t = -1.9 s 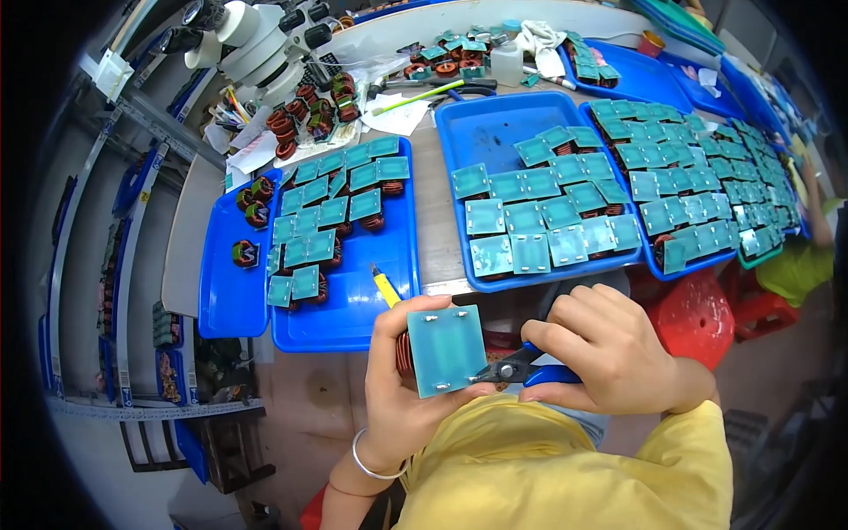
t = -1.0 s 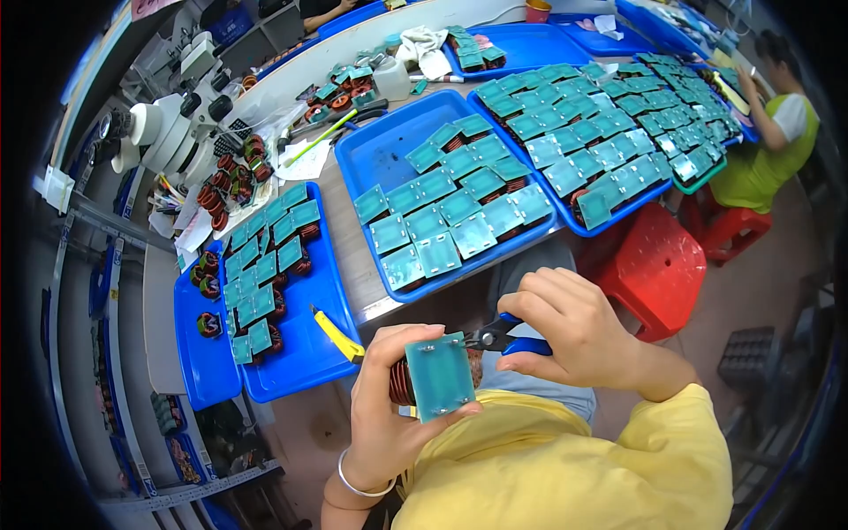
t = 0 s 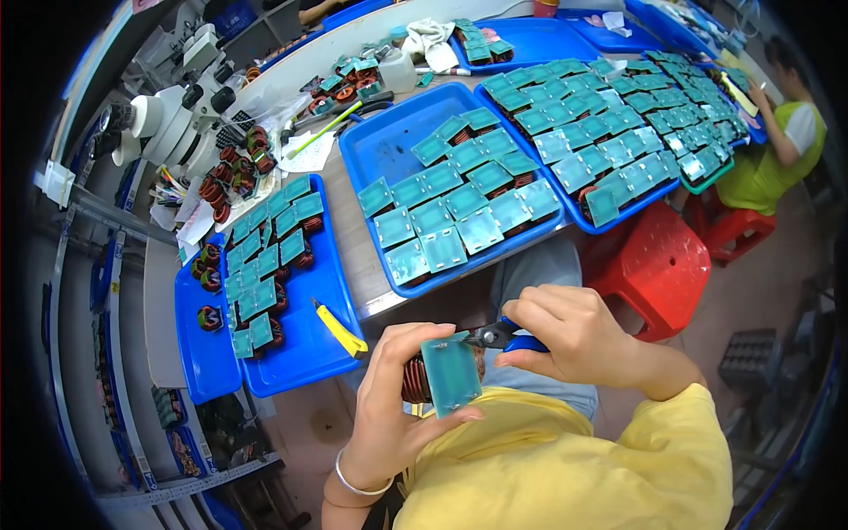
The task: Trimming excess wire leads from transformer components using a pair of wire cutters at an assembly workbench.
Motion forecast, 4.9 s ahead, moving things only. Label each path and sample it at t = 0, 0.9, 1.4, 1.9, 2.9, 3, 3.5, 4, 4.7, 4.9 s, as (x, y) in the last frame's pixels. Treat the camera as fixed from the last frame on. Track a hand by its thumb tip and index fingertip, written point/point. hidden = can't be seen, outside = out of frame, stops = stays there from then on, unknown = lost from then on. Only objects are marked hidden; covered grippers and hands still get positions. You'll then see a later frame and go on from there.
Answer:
blue-handled wire cutters: (504, 338) (503, 392) (519, 380) (413, 162) (372, 276) (370, 285) (390, 286) (465, 298) (494, 293) (497, 308)
copper coil transformer with teal base: (448, 374) (450, 374) (454, 365) (392, 168) (400, 163) stops
copper coil transformer with teal base: (264, 330) (264, 330) (264, 330) (270, 334) (290, 347) (299, 354) (317, 346) (224, 210) hidden hidden
left hand: (488, 412)/(442, 333) (486, 415)/(437, 331) (480, 405)/(442, 317) (323, 339)/(276, 294) (315, 359)/(243, 317) (330, 370)/(248, 314) (340, 374)/(304, 301) (237, 215)/(220, 200) (265, 186)/(255, 166) (259, 187)/(242, 168)
right hand: (497, 372)/(511, 317) (504, 413)/(507, 363) (508, 409)/(519, 356) (406, 196)/(387, 152) (363, 309)/(351, 283) (353, 339)/(342, 302) (368, 364)/(367, 305) (439, 336)/(446, 309) (469, 327)/(472, 304) (473, 342)/(474, 319)

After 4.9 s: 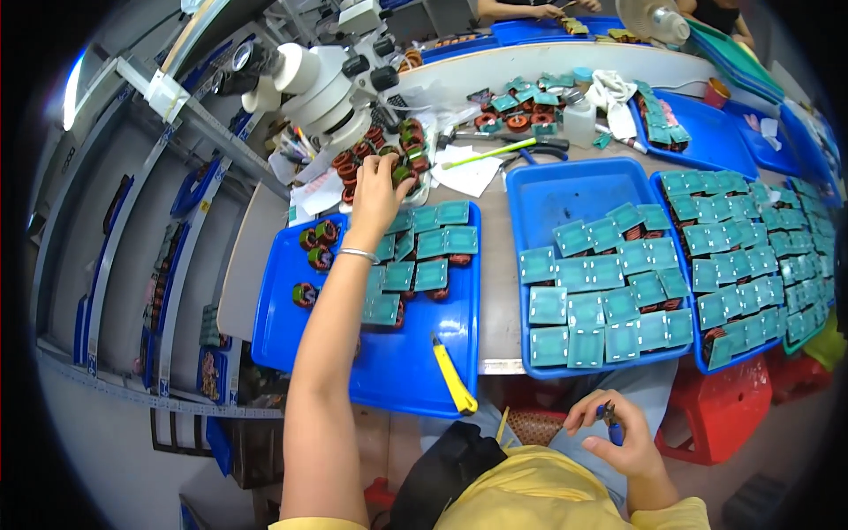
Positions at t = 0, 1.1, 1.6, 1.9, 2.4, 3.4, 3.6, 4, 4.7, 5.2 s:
blue-handled wire cutters: (612, 423) (598, 406) (628, 432) (623, 428) (623, 448) (629, 449) (639, 433) (594, 451) (573, 478) (589, 475)
copper coil transformer with teal base: (384, 310) (493, 402) (525, 430) (527, 446) (525, 450) (527, 452) (533, 450) (503, 431) (504, 454) (533, 458)
left hand: (410, 189)/(397, 162) (487, 462)/(484, 352) (492, 465)/(515, 398) (486, 460)/(525, 413) (522, 510)/(530, 407) (535, 497)/(497, 421) (512, 493)/(528, 407) (527, 474)/(525, 398) (543, 492)/(518, 421) (565, 497)/(558, 432)
right hand: (580, 444)/(589, 423) (537, 436)/(559, 396) (554, 466)/(591, 420) (561, 473)/(586, 420) (538, 495)/(592, 438) (550, 494)/(597, 439) (559, 472)/(603, 426) (566, 475)/(595, 428) (568, 500)/(597, 457) (578, 492)/(607, 454)

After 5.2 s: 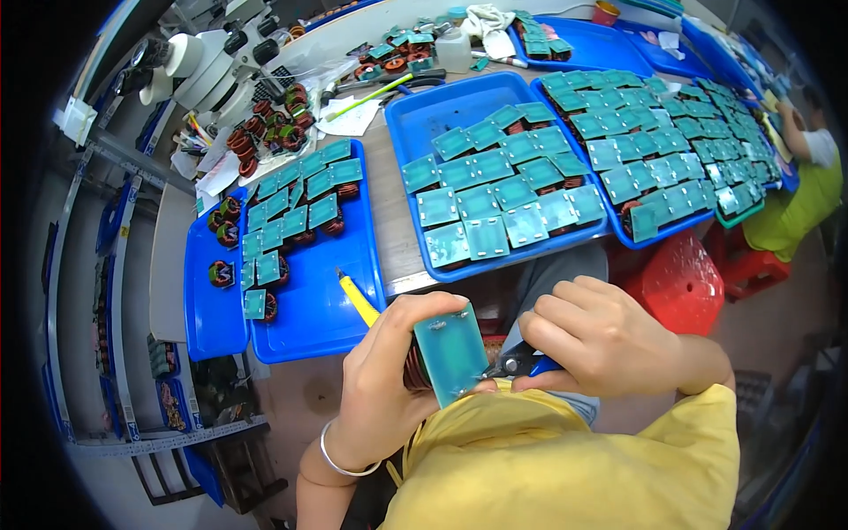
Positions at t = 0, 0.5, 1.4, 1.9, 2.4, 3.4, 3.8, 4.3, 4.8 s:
blue-handled wire cutters: (525, 363) (573, 381) (577, 394) (593, 363) (589, 371) (617, 348) (543, 343) (516, 329) (519, 340)
copper coil transformer with teal base: (449, 354) (529, 362) (542, 371) (548, 401) (545, 410) (513, 357) (459, 330) (438, 338) (451, 347)
left hand: (503, 391)/(456, 306) (563, 418)/(534, 323) (562, 415)/(557, 333) (565, 436)/(574, 353) (557, 438)/(575, 361) (532, 408)/(543, 316) (516, 371)/(467, 281) (506, 372)/(423, 271) (510, 379)/(437, 275)
right hand: (521, 387)/(535, 332) (556, 410)/(584, 356) (562, 418)/(592, 373) (578, 390)/(612, 346) (575, 395)/(615, 356) (564, 380)/(580, 332) (518, 380)/(540, 309) (490, 359)/(524, 297) (493, 358)/(529, 299)

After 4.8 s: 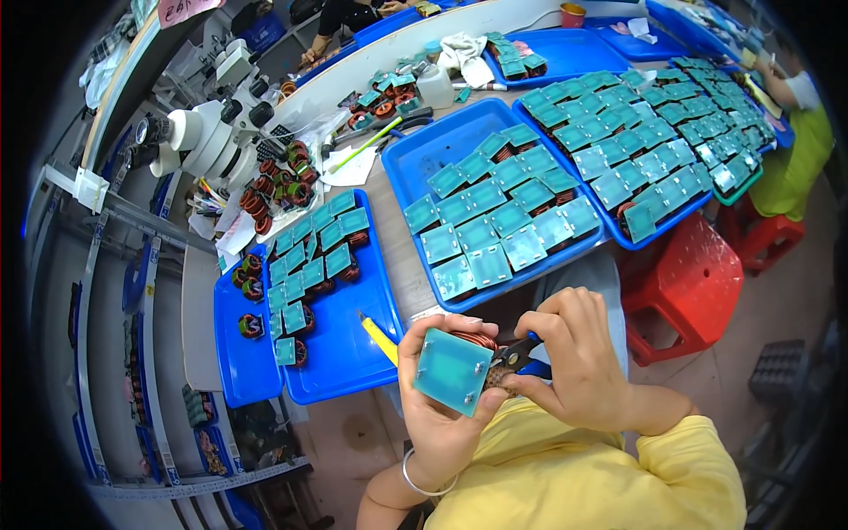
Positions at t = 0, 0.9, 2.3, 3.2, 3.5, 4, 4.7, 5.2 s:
blue-handled wire cutters: (521, 358) (548, 356) hidden (486, 141) (493, 141) (501, 141) (517, 151) (544, 166)
copper coil transformer with teal base: (453, 371) (462, 372) hidden (415, 186) stops
right hand: (500, 377)/(525, 319) (512, 357)/(499, 334) (412, 192)/(427, 171) (495, 155)/(490, 141) (497, 159)/(496, 144) (508, 161)/(494, 142) (527, 159)/(512, 142) (552, 179)/(535, 159)

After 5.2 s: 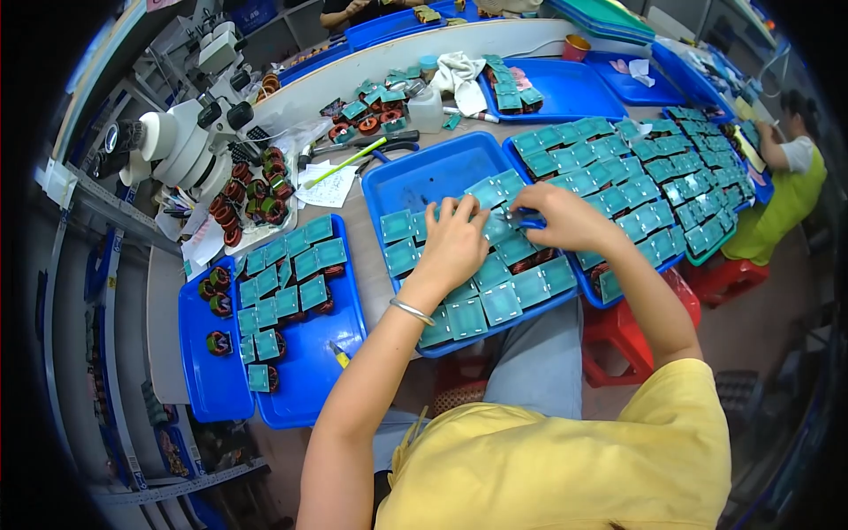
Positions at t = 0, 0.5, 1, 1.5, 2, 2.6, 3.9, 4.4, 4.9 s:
blue-handled wire cutters: (526, 219) (549, 279) (542, 264) (466, 342) (434, 358) (428, 365) (459, 419) (546, 413) (551, 420)
copper coil transformer with teal base: (260, 378) (260, 378) (255, 384) (363, 386) (372, 403) (369, 401) (376, 420) (517, 402) (537, 404)
left hand: (478, 239)/(484, 213) (338, 301)/(333, 273) (265, 384)/(242, 387) (382, 410)/(347, 362) (387, 428)/(356, 376) (406, 444)/(376, 368) (435, 439)/(377, 373) (523, 430)/(517, 368) (539, 434)/(530, 369)
right hand: (533, 233)/(518, 210) (558, 294)/(539, 272) (545, 272)/(532, 264) (432, 392)/(435, 336) (399, 421)/(400, 364) (389, 433)/(393, 361) (453, 444)/(462, 385) (522, 437)/(550, 396) (533, 445)/(561, 401)

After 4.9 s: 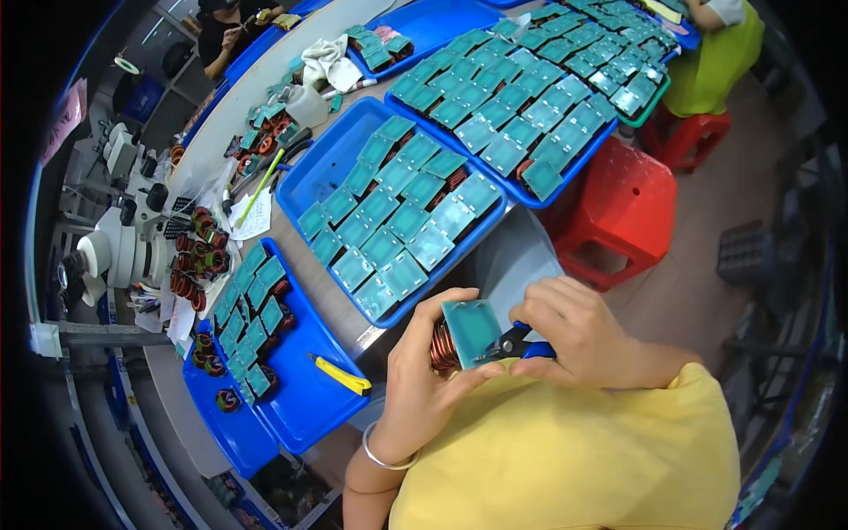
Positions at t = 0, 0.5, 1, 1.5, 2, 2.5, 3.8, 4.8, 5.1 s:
blue-handled wire cutters: (517, 346) (506, 353) (510, 311) (500, 333) (347, 137) (408, 95) (365, 267) (320, 325) (331, 335)
copper coil transformer with teal base: (469, 334) (451, 325) (439, 335) (416, 347) (310, 152) (394, 107) (287, 151) stops
copper coil transformer with teal base: (260, 380) (260, 380) (260, 380) (260, 380) (267, 373) (274, 366) (297, 375) (324, 375) (318, 378)
left hand: (508, 366)/(466, 298) (500, 382)/(431, 296) (468, 397)/(432, 308) (469, 404)/(418, 301) (265, 366)/(239, 346) (293, 371)/(255, 366) (289, 419)/(273, 366) (333, 422)/(307, 351) (296, 423)/(304, 354)
right hand: (506, 380)/(522, 320) (498, 386)/(517, 326) (499, 350)/(519, 292) (473, 367)/(482, 312) (360, 158)/(315, 132) (424, 96)/(398, 95) (361, 323)/(342, 292) (318, 405)/(284, 332) (318, 399)/(293, 341)

